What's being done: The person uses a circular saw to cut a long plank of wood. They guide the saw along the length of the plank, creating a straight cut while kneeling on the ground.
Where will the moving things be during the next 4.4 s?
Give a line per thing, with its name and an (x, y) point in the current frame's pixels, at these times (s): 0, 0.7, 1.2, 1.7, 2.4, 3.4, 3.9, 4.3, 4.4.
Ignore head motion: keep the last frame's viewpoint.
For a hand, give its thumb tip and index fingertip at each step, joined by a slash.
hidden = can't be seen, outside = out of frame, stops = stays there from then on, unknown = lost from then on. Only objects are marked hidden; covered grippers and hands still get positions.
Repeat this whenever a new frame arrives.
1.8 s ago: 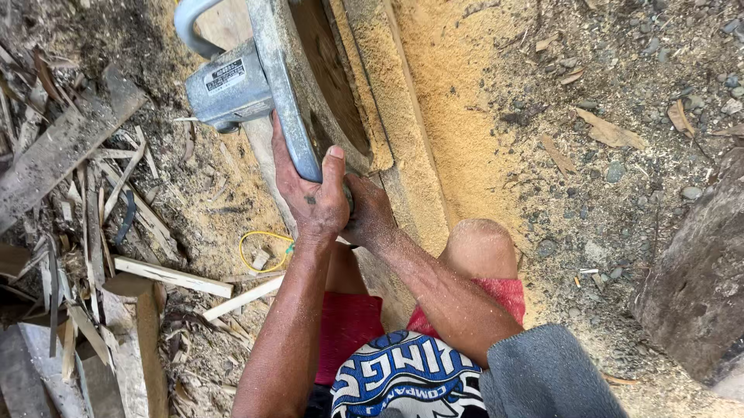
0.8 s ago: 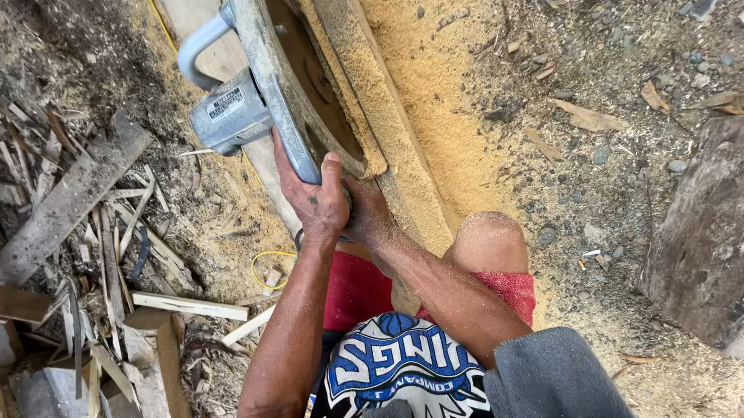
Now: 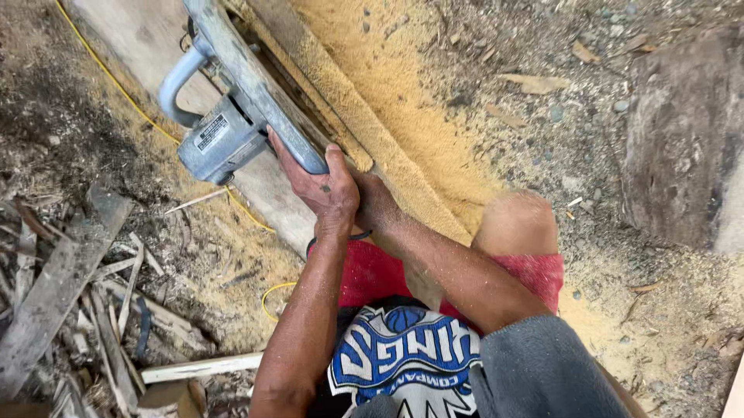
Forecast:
gray circular saw: (256, 99) (261, 87) (252, 80) (255, 73) (246, 74) (248, 93) (246, 95) (245, 82) (246, 79)
left hand: (331, 149)/(269, 127) (329, 148)/(270, 122) (320, 139)/(262, 114) (316, 139)/(262, 116) (311, 135)/(252, 112) (436, 256)/(445, 225) (425, 245)/(434, 210) (227, 96)/(239, 98) (230, 94)/(243, 96)
right hand: (324, 187)/(321, 158) (325, 197)/(326, 174) (321, 202)/(325, 174) (319, 200)/(325, 174) (316, 203)/(320, 169) (316, 178)/(321, 158) (315, 176)/(319, 152) stops

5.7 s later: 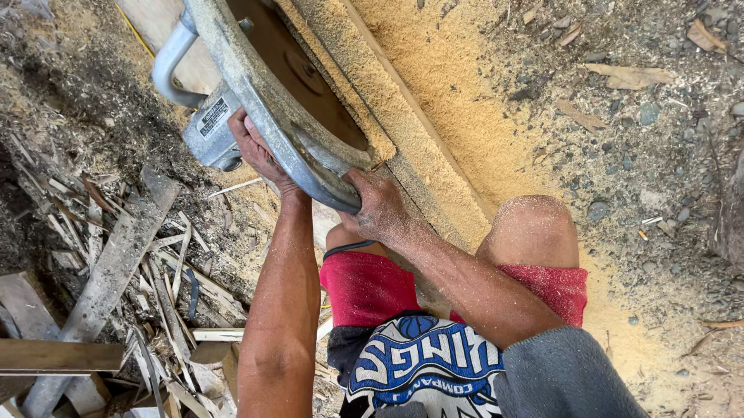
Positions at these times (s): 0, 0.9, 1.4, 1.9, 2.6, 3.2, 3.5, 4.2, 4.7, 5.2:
gray circular saw: (263, 88) (251, 84) (295, 142) (272, 115) (249, 80) (243, 75) (244, 70) (239, 64) (234, 61) (231, 58)
right hand: (336, 204)/(344, 180) (330, 194)/(331, 157) (323, 200)/(344, 149) (328, 190)/(338, 151) (321, 189)/(323, 156) (317, 185)/(321, 155) (317, 184)/(322, 152) (315, 182)/(320, 147) (312, 179)/(317, 146) (309, 174)/(312, 143)

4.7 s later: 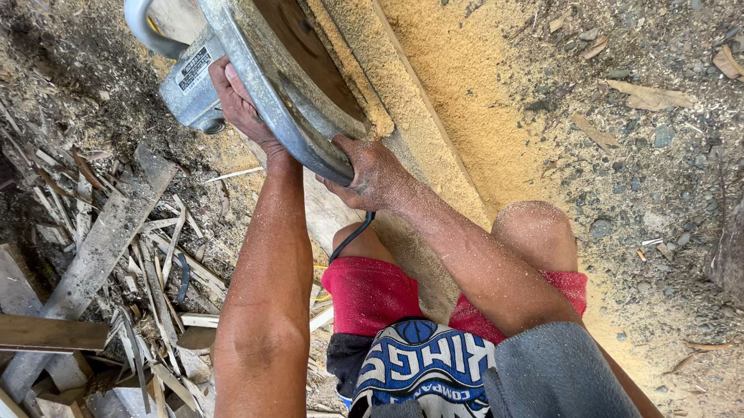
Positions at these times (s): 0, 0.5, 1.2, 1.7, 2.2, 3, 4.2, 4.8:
gray circular saw: (253, 53) (251, 50) (246, 46) (242, 42) (239, 38) (231, 30) (231, 14) (227, 10)
left hand: (227, 71)/(243, 63) (226, 66)/(243, 61) (221, 61)/(236, 53) (218, 57)/(234, 50) (214, 51)/(231, 46) (206, 42)/(224, 36) (199, 46)/(213, 38) (196, 35)/(213, 33)
right hand: (325, 183)/(332, 149) (322, 179)/(328, 146) (320, 176)/(326, 138) (317, 174)/(324, 135) (314, 169)/(321, 130) (308, 161)/(317, 122) (305, 160)/(308, 117) (301, 154)/(304, 114)

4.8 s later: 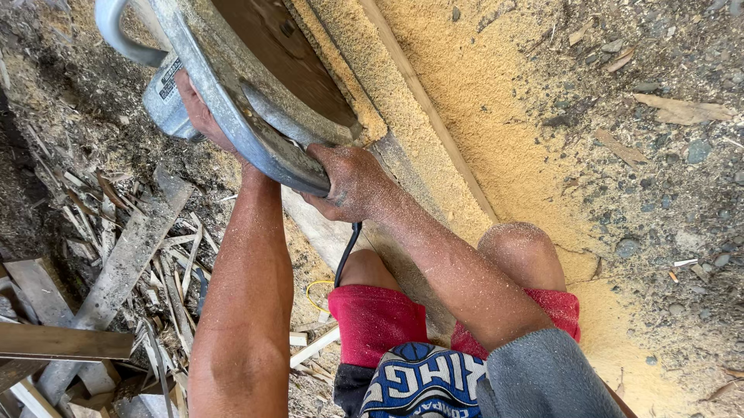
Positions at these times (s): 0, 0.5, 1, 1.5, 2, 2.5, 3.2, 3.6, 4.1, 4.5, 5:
gray circular saw: (228, 60) (223, 62) (218, 59) (215, 67) (211, 57) (204, 39) (177, 32) (162, 3) (171, 6) outside outside
left hand: (198, 85)/(216, 81) (197, 81)/(212, 73) (194, 78)/(210, 66) (185, 67)/(208, 59) (184, 60)/(209, 56) (179, 57)/(204, 50) (185, 49)/(195, 32) (180, 34)/(178, 7) (166, 29)/(166, 3) (160, 28)/(168, 6) (149, 14)/outside
right hand: (304, 196)/(307, 155) (302, 193)/(305, 152) (302, 188)/(305, 141) (289, 168)/(304, 134) (278, 158)/(292, 131) (278, 156)/(284, 118) (273, 150)/(287, 138) (266, 138)/(285, 128) (271, 143)/(284, 104) (270, 142)/(278, 107) (268, 142)/(277, 100)

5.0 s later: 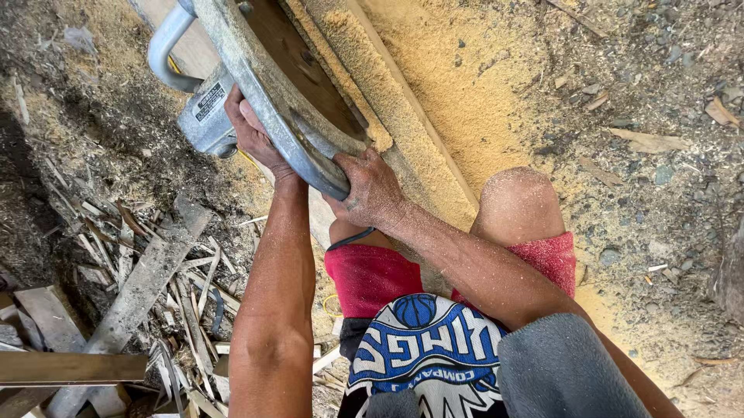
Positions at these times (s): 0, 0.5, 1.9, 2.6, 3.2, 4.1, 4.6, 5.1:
gray circular saw: (260, 77) (256, 70) (242, 64) (234, 51) (229, 50) (236, 55) (231, 51) (232, 49)
left hand: (245, 103)/(244, 81) (241, 99)/(243, 77) (309, 111)/(247, 97) (306, 101)/(246, 91) (301, 96)/(242, 85) (317, 112)/(245, 101) (311, 111)/(242, 96) (308, 108)/(239, 89)
right hand: (327, 194)/(334, 159) (326, 189)/(331, 157) (330, 184)/(329, 151) (335, 186)/(344, 159) (330, 183)/(336, 148) (324, 180)/(328, 137) (326, 181)/(329, 141) (322, 175)/(326, 135)

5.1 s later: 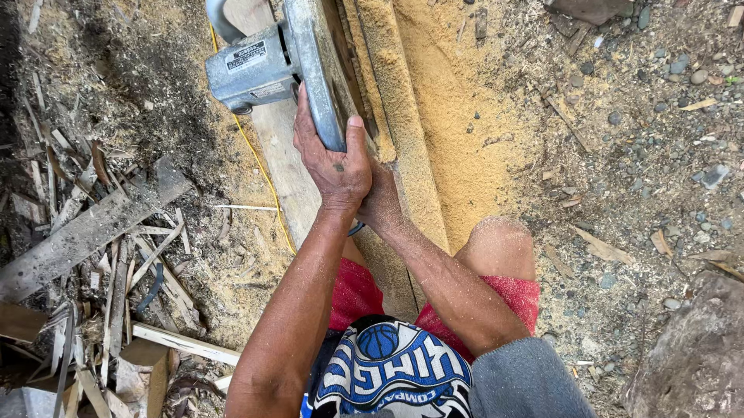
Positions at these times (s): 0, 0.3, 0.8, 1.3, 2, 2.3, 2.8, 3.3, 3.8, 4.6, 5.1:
gray circular saw: (302, 50) (301, 46) (306, 37) (310, 36) (304, 31) (302, 30) (302, 26) (301, 25) (299, 18) (294, 20) outside
left hand: (354, 123)/(302, 86) (353, 118)/(300, 80) (348, 109)/(295, 71) (346, 110)/(295, 73) (346, 100)/(294, 67) (343, 99)/(292, 62) (342, 94)/(289, 59) (343, 92)/(289, 56) (339, 84)/(287, 49) (343, 83)/(289, 45) (340, 83)/(280, 32)
right hand: (333, 186)/(348, 152) (330, 184)/(344, 150) (329, 173)/(340, 148) (329, 178)/(342, 156) (327, 172)/(341, 151) (325, 170)/(339, 148) (324, 167)/(339, 146) (325, 163)/(339, 148) (323, 156)/(338, 140) (319, 151)/(333, 123) (322, 141)/(335, 118)

